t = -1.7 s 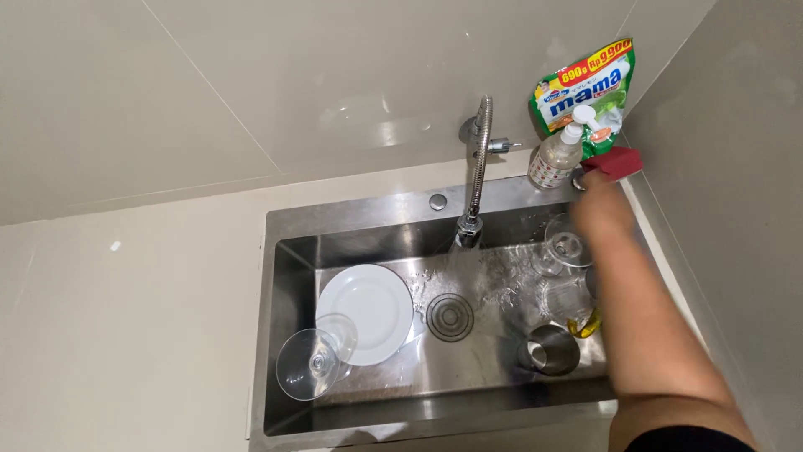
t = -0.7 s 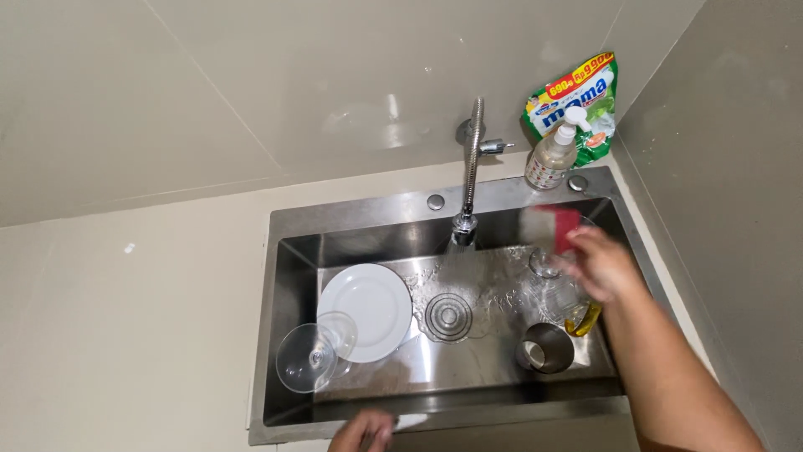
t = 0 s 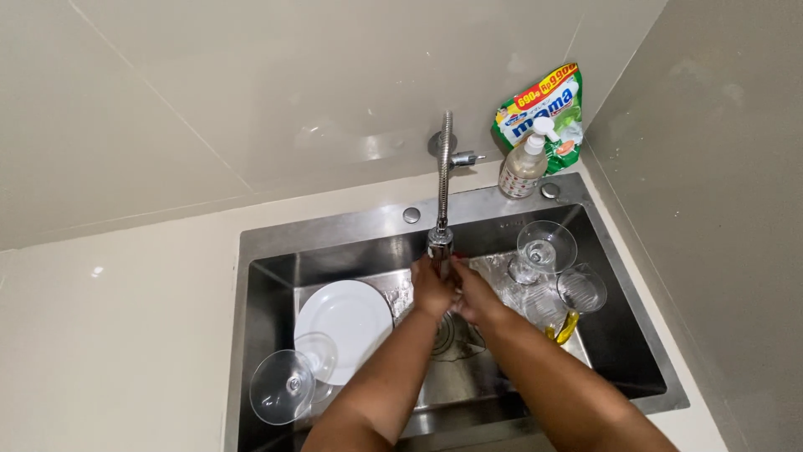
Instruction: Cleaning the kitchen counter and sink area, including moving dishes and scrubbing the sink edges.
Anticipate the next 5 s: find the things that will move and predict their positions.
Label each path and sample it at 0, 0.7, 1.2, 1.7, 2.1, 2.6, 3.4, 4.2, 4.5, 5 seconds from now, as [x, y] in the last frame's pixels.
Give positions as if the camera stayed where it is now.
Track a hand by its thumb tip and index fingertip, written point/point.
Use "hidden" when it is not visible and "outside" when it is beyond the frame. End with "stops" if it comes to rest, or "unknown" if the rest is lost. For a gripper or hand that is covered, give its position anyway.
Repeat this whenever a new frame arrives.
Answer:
red sponge: [449, 266] [446, 280] [437, 283] [431, 281] [439, 289] [452, 286] [457, 275] [436, 283] [448, 302] [482, 289]
left hand: [452, 279]/[433, 260] [427, 305]/[429, 297] [427, 305]/[427, 296] [427, 300]/[427, 292] [428, 303]/[428, 293] [428, 308]/[427, 298] [430, 308]/[430, 301] [423, 300]/[428, 296] [431, 284]/[446, 283] [492, 276]/[467, 269]
right hand: [455, 259]/[442, 267] [451, 255]/[443, 261] [438, 255]/[430, 263] [427, 264]/[425, 264] [442, 270]/[438, 259] [447, 254]/[441, 260] [445, 251]/[445, 256] [427, 269]/[432, 278] [441, 288]/[436, 282] [583, 163]/[558, 143]

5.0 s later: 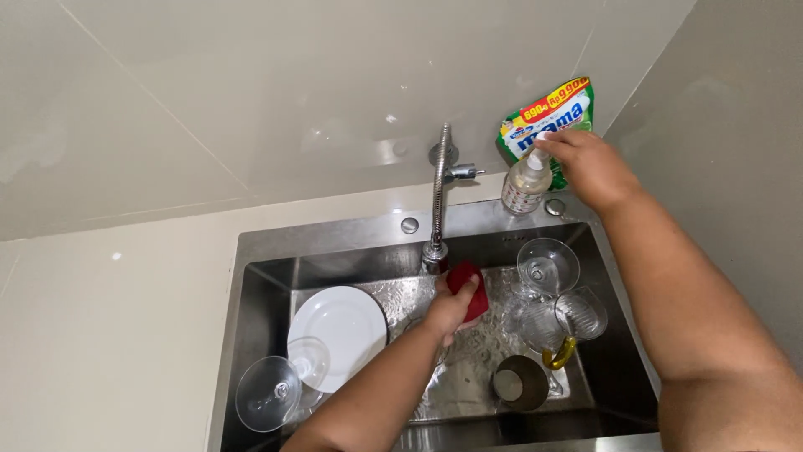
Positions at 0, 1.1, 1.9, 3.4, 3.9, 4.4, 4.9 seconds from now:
red sponge: [467, 290] [520, 190] [512, 196] hidden [423, 325] [419, 335] [416, 332]
left hand: [476, 277]/[452, 269] [518, 194]/[509, 182] [509, 199]/[513, 182] [423, 315]/[434, 313] [401, 308]/[424, 304] [405, 316]/[429, 314] [385, 317]/[426, 308]
right hand: [566, 163]/[541, 143] [554, 173]/[524, 142] [554, 177]/[523, 143] [438, 309]/[427, 300] [418, 340]/[418, 307] [411, 345]/[410, 330] [415, 343]/[402, 321]

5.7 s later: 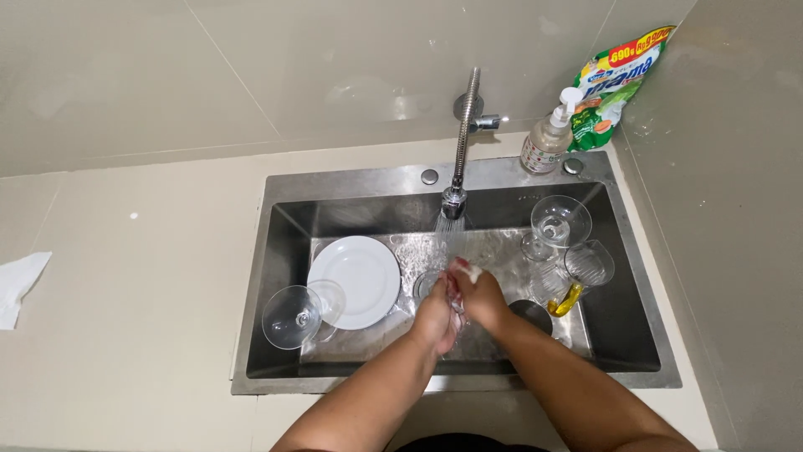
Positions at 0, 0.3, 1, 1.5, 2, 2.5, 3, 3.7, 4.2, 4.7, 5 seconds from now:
red sponge: [458, 284] [441, 296] [443, 302] [444, 305] [447, 305] [435, 304] [424, 297] [386, 216] [334, 177] [329, 178] [369, 165]
chrome tap handle: [496, 122] [496, 122] [496, 122] [506, 127] [495, 127] [509, 117] [506, 102] stops
left hand: [442, 276]/[462, 276] [424, 271]/[445, 275] [427, 274]/[448, 280] [423, 280]/[442, 284] [418, 282]/[443, 285] [406, 286]/[426, 286] [389, 289]/[414, 282] [385, 313]/[397, 314] [309, 310]/[326, 310] [309, 326]/[323, 323] [299, 332]/[313, 330]
right hand: [455, 276]/[449, 276] [445, 307]/[434, 284] [495, 193]/[484, 178] [505, 169]/[507, 149] [498, 147]/[504, 140] [513, 99]/[521, 90] [509, 207]/[515, 195] [379, 221]/[381, 205] [346, 189]/[339, 166] [339, 191]/[330, 174] [380, 188]/[380, 169]

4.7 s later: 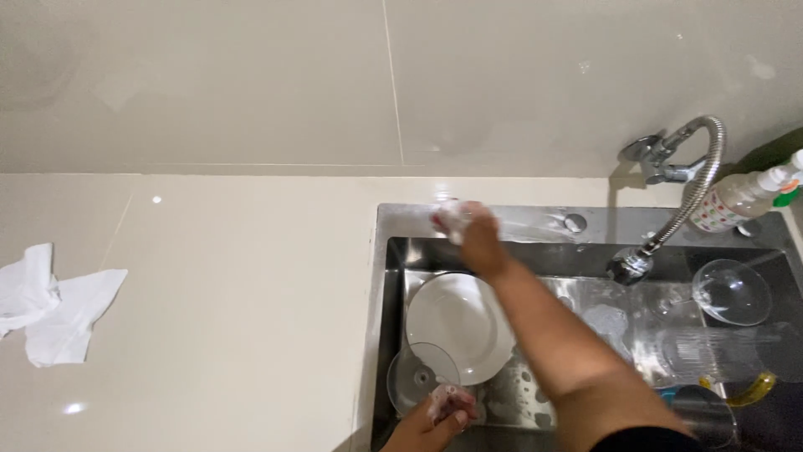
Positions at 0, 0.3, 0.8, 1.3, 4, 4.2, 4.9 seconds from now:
red sponge: [449, 221] [488, 210] [523, 211] [374, 245] hidden outside [398, 435]
clear martini glass: [423, 378] [423, 378] [423, 378] [423, 378] [655, 306] [663, 327] [661, 320]
left hand: [462, 407]/[468, 401] [443, 411]/[451, 405] [432, 414]/[440, 406] [409, 421]/[416, 412] [637, 314]/[596, 289] [619, 349]/[584, 322] outside
right hand: [460, 236]/[450, 216] [500, 237]/[500, 216] [514, 228]/[525, 201] [386, 253]/[372, 241] unknown

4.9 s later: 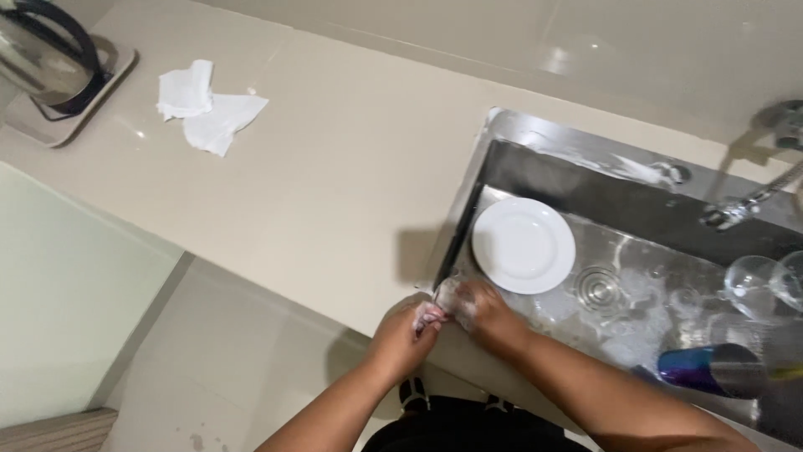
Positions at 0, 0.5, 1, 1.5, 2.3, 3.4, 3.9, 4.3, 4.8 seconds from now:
red sponge: [452, 299] [427, 304] [420, 290] [424, 252] [478, 124] [474, 116] [463, 159] [451, 192] [439, 231]
left hand: [440, 326]/[443, 318] [397, 305]/[401, 295] [385, 295]/[388, 284] [420, 307]/[411, 281] [428, 310]/[411, 279] [430, 309]/[414, 279] [432, 308]/[417, 287] [418, 301]/[418, 278] [389, 281]/[400, 263]
right hand: [452, 298]/[457, 292] [423, 316]/[418, 302] [408, 292]/[417, 303] [417, 242]/[416, 245] [480, 131]/[478, 125] [481, 124]/[466, 120] [466, 166]/[451, 165] [448, 199]/[441, 199] [431, 236]/[429, 235]

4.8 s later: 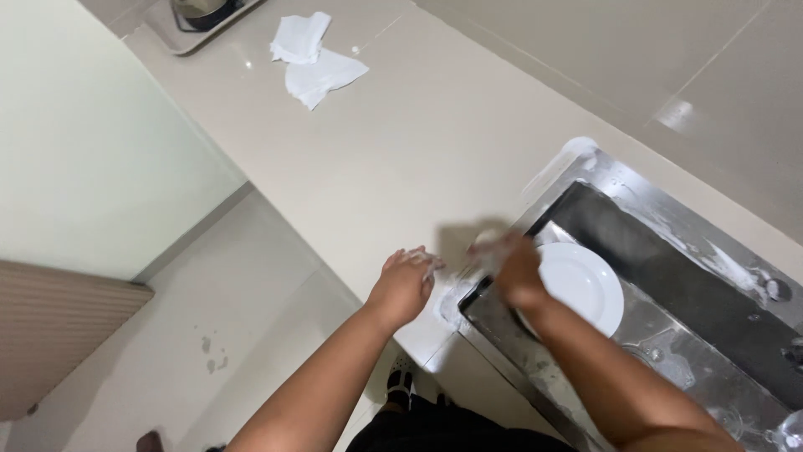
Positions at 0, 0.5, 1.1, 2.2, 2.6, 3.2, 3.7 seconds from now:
red sponge: [491, 249] [458, 310] [459, 326] [560, 420] outside outside outside
left hand: [426, 278]/[442, 266] [426, 284]/[440, 268] [430, 299]/[436, 299] [428, 303]/[435, 299] [428, 300]/[437, 289] [443, 312]/[445, 298] [511, 369]/[513, 352]
right hand: [481, 250]/[479, 249] [472, 320]/[454, 312] [477, 336]/[453, 329] [557, 442]/[554, 402] outside outside outside

